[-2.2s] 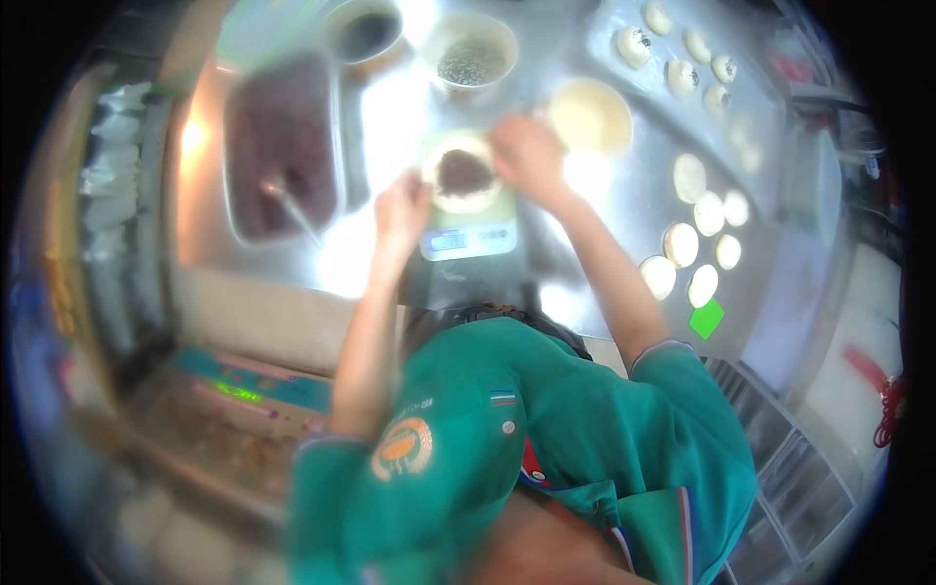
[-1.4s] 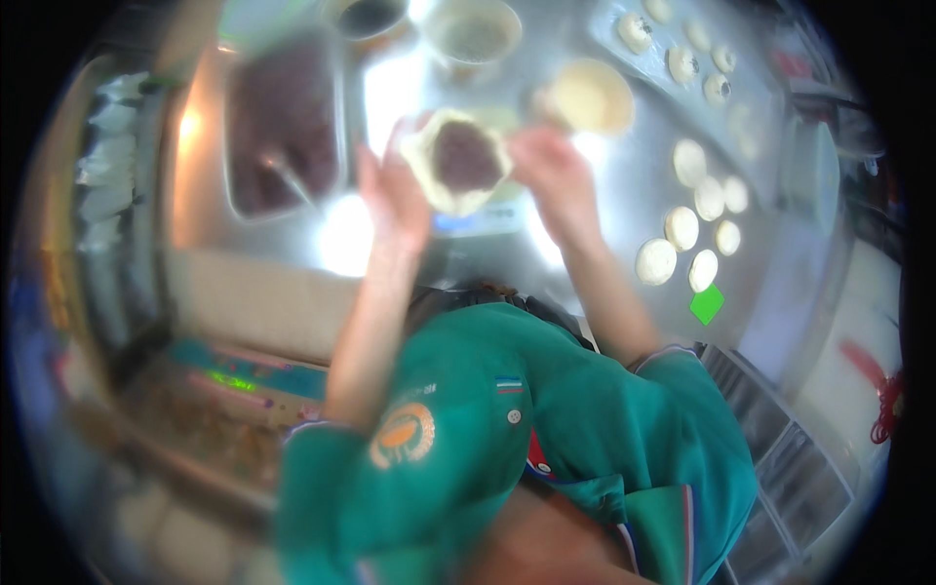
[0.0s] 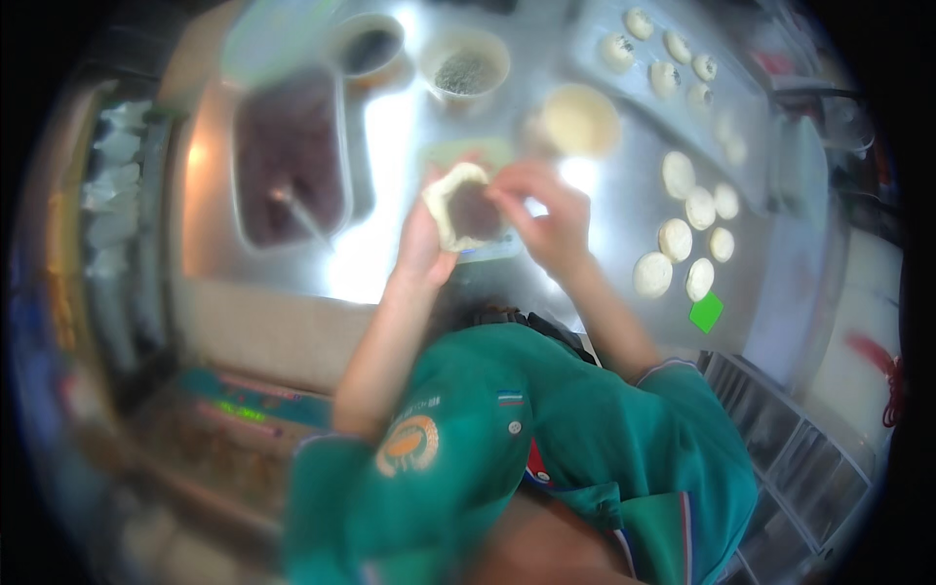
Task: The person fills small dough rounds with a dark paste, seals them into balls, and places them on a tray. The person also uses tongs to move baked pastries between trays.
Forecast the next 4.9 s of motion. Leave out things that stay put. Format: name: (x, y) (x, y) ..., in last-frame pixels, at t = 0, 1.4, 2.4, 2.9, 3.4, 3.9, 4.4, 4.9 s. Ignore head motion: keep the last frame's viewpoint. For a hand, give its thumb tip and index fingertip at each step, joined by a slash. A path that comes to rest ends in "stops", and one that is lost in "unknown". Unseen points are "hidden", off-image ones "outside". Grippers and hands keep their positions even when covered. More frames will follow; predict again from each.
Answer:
dough round filled with dark paste: (465, 208) (473, 232) (481, 213) (481, 200) (487, 206) (494, 188) (492, 208) (492, 217)
left hand: (431, 167)/(473, 155) (470, 175)/(485, 190) (452, 162)/(490, 173) (409, 156)/(477, 148) (464, 164)/(488, 172) (466, 152)/(494, 149) (417, 158)/(496, 151) (432, 158)/(505, 168)
right hand: (493, 191)/(496, 182) (494, 239)/(485, 230) (494, 227)/(489, 214) (512, 214)/(505, 196) (494, 239)/(484, 222) (506, 201)/(505, 188) (514, 220)/(516, 204) (507, 233)/(509, 220)

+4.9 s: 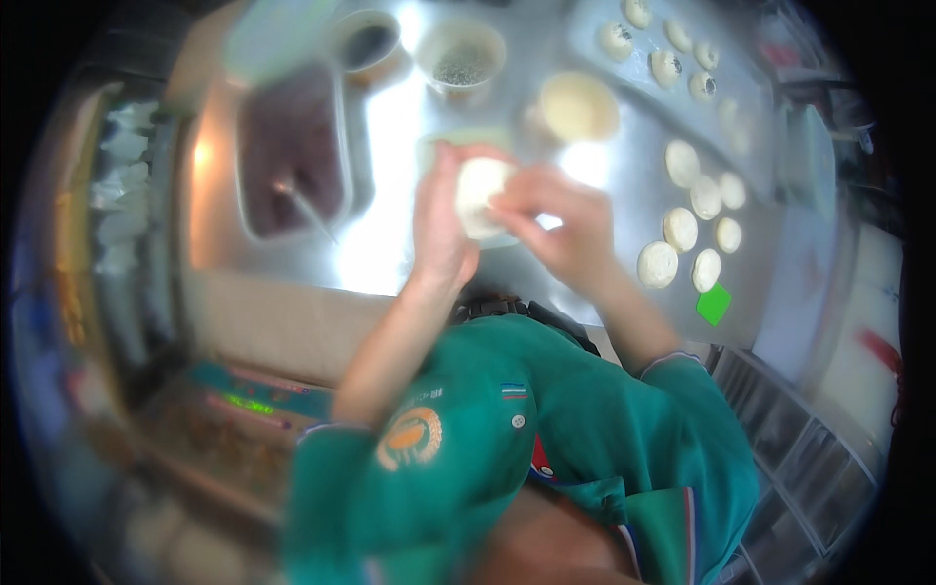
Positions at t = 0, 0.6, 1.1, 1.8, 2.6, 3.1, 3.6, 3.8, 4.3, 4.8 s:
dough round filled with dark paste: (484, 196) (482, 179) (485, 182) (489, 242) (537, 220) (559, 215) (577, 173) (564, 109) (572, 113) (564, 102)
left hand: (424, 140)/(497, 149) (428, 129)/(488, 137) (441, 157)/(475, 135) (455, 182)/(500, 187) (473, 201)/(504, 164) (492, 162)/(562, 154) (555, 120)/(566, 131) (556, 68)/(581, 87) (572, 128)/(578, 99) (543, 52)/(565, 71)
right hand: (499, 211)/(499, 198) (496, 215)/(476, 198) (495, 207)/(499, 184) (509, 232)/(493, 222) (563, 219)/(561, 173) (529, 230)/(566, 175) (564, 183)/(600, 133) (572, 226)/(587, 190) (581, 216)/(580, 204) (608, 146)/(623, 118)

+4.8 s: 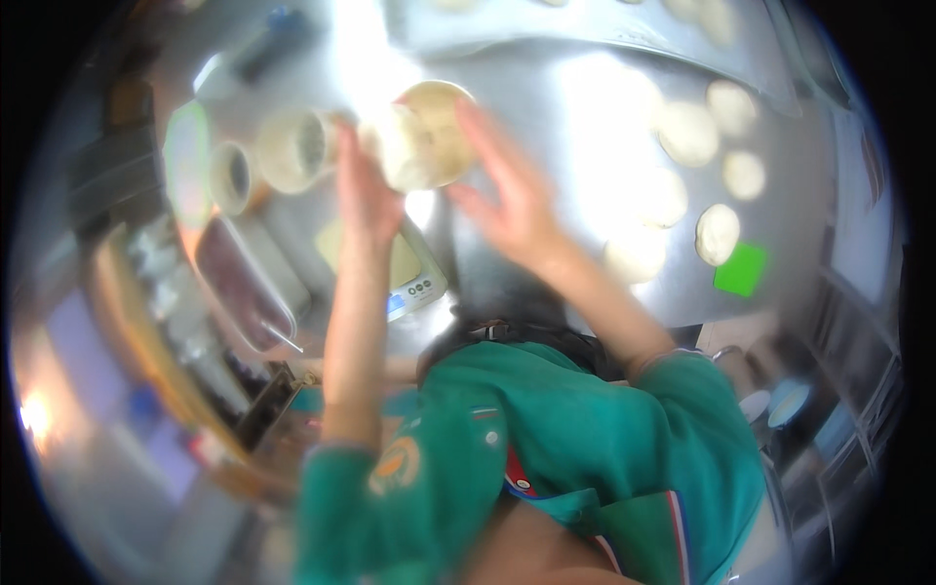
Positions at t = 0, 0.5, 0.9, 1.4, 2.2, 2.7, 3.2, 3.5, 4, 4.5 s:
dough round filled with dark paste: (401, 146) (377, 154) (252, 352) (265, 367) (266, 354) (269, 358) (265, 358) (267, 353) (255, 367) (300, 337)
left hand: (329, 125)/(389, 101) (325, 145)/(357, 124) (233, 340)/(246, 293) (248, 359)/(248, 346) (249, 345)/(254, 338) (252, 349)/(256, 341) (249, 349)/(254, 342) (250, 345)/(256, 335) (240, 348)/(249, 336) (259, 329)/(287, 305)
right hand: (452, 190)/(459, 136) (418, 203)/(404, 157) (273, 389)/(241, 376) (280, 271)/(270, 272) (274, 268)/(269, 267) (258, 280)/(256, 279) (269, 312)/(262, 310) (276, 310)/(267, 310) (252, 375)/(241, 366) (298, 383)/(262, 326)

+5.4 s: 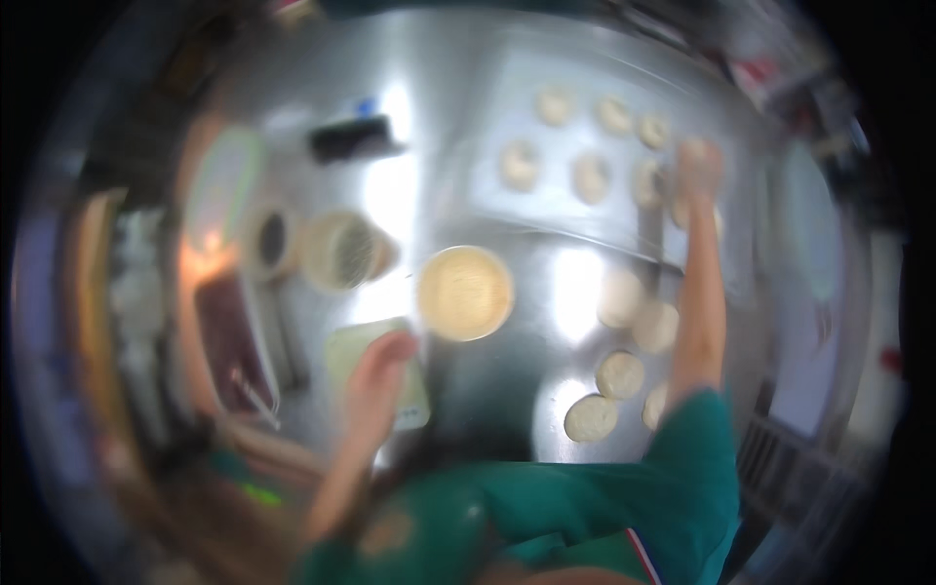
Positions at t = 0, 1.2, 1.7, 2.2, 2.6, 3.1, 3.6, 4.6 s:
wire oven rack with wooden handle: hidden (234, 534) (256, 537) (233, 524) (239, 494) (242, 496) (254, 540) (228, 537)
metal tongs: hidden hidden hidden (164, 454) (215, 486) (210, 493) (102, 407) (97, 383)
plain golden baked pastry: hidden hidden hidden (255, 541) (232, 512) (223, 513) (97, 417) hidden
left hand: (390, 369)/(396, 344) (243, 525)/(247, 521) (273, 528)/(275, 527) (234, 478)/(237, 472) (222, 432)/(227, 428) (234, 440)/(235, 437) (276, 524)/(280, 525) (239, 516)/(245, 517)
right hand: (668, 146)/(689, 137) (173, 421)/(164, 418) (113, 394)/(106, 389) (154, 442)/(158, 441) (201, 475)/(203, 471) (199, 482)/(207, 483) (107, 405)/(111, 405) (97, 387)/(99, 385)

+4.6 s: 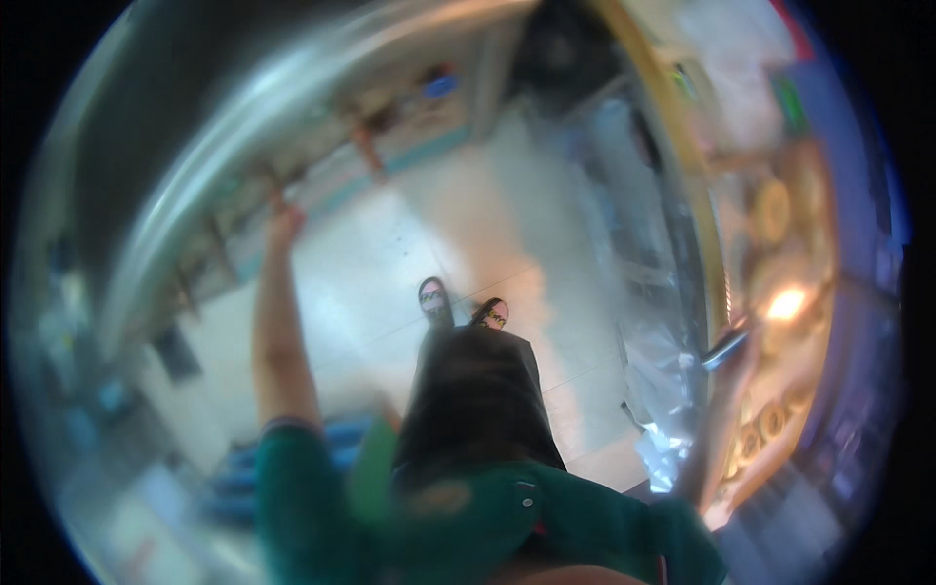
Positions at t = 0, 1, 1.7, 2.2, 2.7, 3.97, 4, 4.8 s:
wire oven rack with wooden handle: (275, 197) (346, 275) (278, 214) (247, 199) hidden hidden hidden hidden
metal tongs: (739, 336) (353, 268) (561, 246) (806, 245) (772, 335) (730, 470) (731, 470) (753, 463)
plain golden baked pastry: hidden (315, 241) (527, 162) (814, 192) (816, 248) stops
round seeded baked pastry: hidden hidden hidden (742, 435) (742, 435) (741, 440) (740, 441) (727, 452)
round seeded baked pastry: hidden hidden hidden (729, 455) (729, 455) (749, 429) (750, 427) (736, 444)
left hand: (284, 211)/(277, 220) (432, 382)/(427, 375) (310, 257)/(320, 258) (266, 204)/(256, 214) (541, 301)/(556, 277) (742, 426)/(742, 416) (746, 424)/(746, 414) (722, 424)/(736, 416)
right hand: (743, 324)/(736, 323) (377, 282)/(385, 288) (570, 295)/(555, 279) (812, 253)/(796, 255) (772, 353)/(761, 340) (716, 486)/(718, 482) (714, 489)/(716, 486) (738, 478)/(738, 480)

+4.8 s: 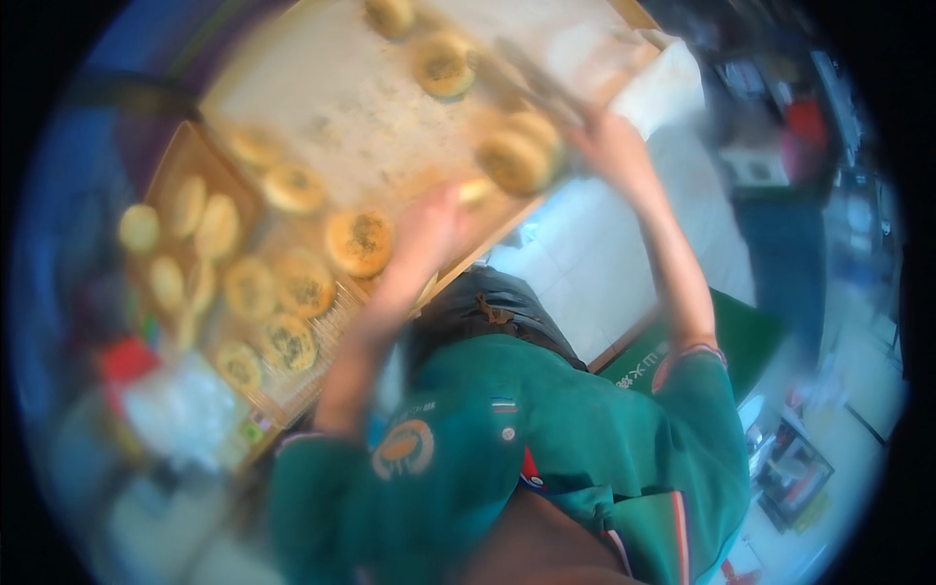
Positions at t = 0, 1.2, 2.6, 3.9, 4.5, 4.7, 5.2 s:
metal tongs: (541, 88) (477, 17) (413, 190) (418, 137) (319, 113) (337, 94) (496, 58)
round seeded baked pastry: (465, 195) (461, 181) (477, 175) stops
round seeded baked pastry: (409, 281) (409, 281) (434, 226) (477, 185) stops
round seeded baked pastry: (360, 241) (360, 241) (372, 222) (459, 208) stops
round seeded baked pastry: (292, 187) (292, 187) (292, 187) (409, 250) (394, 268) stops
round seeded baked pastry: (253, 146) (253, 146) (253, 146) (253, 146) (273, 121) (281, 112) (454, 93)
left hand: (468, 219)/(456, 178) (465, 238)/(434, 192) (382, 237)/(344, 216) (393, 254)/(383, 238) (302, 329)/(269, 323) (263, 364)/(238, 375) (277, 335)/(240, 349)
right hand: (570, 131)/(581, 111) (504, 47)/(512, 34) (477, 230)/(478, 197) (491, 113)/(444, 98) (337, 128)/(346, 114) (371, 98)/(358, 80) (549, 41)/(508, 33)

